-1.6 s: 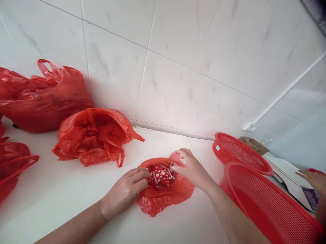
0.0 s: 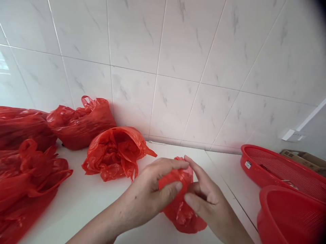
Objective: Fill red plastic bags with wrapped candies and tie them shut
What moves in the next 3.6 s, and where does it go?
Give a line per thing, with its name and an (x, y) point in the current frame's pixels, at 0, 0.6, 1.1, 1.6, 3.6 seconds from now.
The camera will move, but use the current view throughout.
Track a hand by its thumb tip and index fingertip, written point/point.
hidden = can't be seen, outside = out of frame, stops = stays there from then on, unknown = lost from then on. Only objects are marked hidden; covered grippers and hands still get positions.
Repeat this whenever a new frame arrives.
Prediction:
small red plastic bag: (182, 200) (188, 205) (189, 206) (189, 209) (185, 212)
left hand: (179, 185)/(192, 168) (176, 179)/(183, 185) (179, 180)/(180, 188) (178, 182)/(180, 187) (184, 228)/(197, 216)
right hand: (185, 188)/(182, 167) (206, 170)/(192, 194) (198, 186)/(194, 176) (199, 186)/(186, 176) (195, 198)/(189, 181)

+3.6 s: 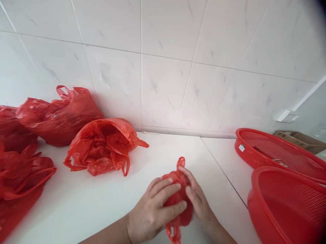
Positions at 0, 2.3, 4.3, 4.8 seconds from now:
small red plastic bag: (177, 200) (25, 213) stops
left hand: (175, 215)/(187, 204) (98, 190)/(102, 168) (141, 173)/(142, 176) (146, 185)/(146, 174)

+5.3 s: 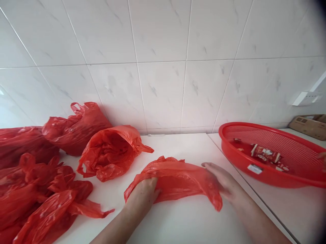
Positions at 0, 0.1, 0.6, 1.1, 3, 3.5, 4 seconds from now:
small red plastic bag: (173, 180) (174, 180) (171, 195) (166, 209) (171, 193) (166, 190) (172, 200)
handful of red wrapped candies: (264, 154) (264, 154) (264, 154) (264, 154) hidden hidden (227, 165)
left hand: (159, 189)/(161, 181) (158, 191)/(161, 178) (150, 213)/(162, 190) (162, 198)/(170, 189) (147, 206)/(157, 197) (146, 193)/(133, 169) (145, 194)/(138, 171)
right hand: (205, 162)/(205, 166) (213, 157)/(212, 158) (182, 180)/(178, 172) (179, 207)/(175, 178) unknown

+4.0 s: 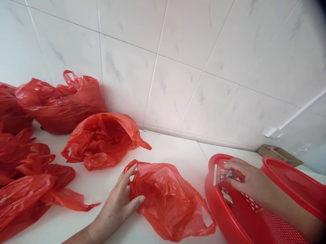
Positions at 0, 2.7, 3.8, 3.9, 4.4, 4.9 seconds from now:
small red plastic bag: (167, 200) (165, 198) (162, 202) (162, 202) (164, 189) (170, 200)
handful of red wrapped candies: (228, 176) (158, 207) (158, 207) (158, 207) hidden hidden
red and white wrapped candy: hidden (230, 172) (157, 180) (157, 180) hidden hidden
left hand: (140, 190)/(136, 166) (137, 194)/(136, 168) (140, 199)/(138, 170) (140, 198)/(138, 170) (135, 145)/(129, 121) (141, 149)/(156, 133)
right hand: (229, 178)/(223, 175) (233, 176)/(229, 176) (197, 217)/(189, 191) (197, 223)/(198, 191) (205, 165)/(202, 169) (223, 149)/(215, 154)

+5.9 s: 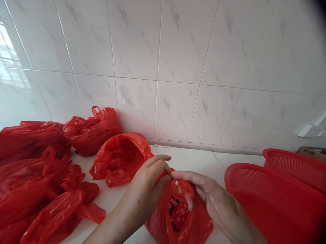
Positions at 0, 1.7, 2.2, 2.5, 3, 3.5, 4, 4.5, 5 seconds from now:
small red plastic bag: (179, 216) hidden (70, 156) (80, 167) (86, 168) stops
small red plastic bag: hidden hidden hidden hidden hidden hidden (159, 172) (160, 186) (172, 215)
red bag stuffed with empty bags: (121, 158) (121, 158) (121, 158) (121, 158) (136, 153) (157, 162) (160, 151) (152, 146) (149, 149)
right hand: (196, 177)/(179, 177) (181, 181)/(180, 179) (181, 181)/(179, 180) (181, 181)/(179, 180) (182, 181)/(178, 181) (179, 182)/(176, 186) (164, 186)/(159, 179) (184, 214)/(182, 212) (209, 232)/(198, 209)

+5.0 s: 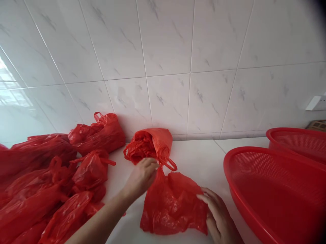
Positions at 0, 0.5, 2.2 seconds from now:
small red plastic bag: (173, 205) (176, 215) (176, 198)
left hand: (154, 170)/(159, 167) (168, 214)/(166, 225) (156, 228)/(152, 228)
right hand: (210, 217)/(198, 197) (187, 226)/(177, 205) (190, 184)/(193, 187)

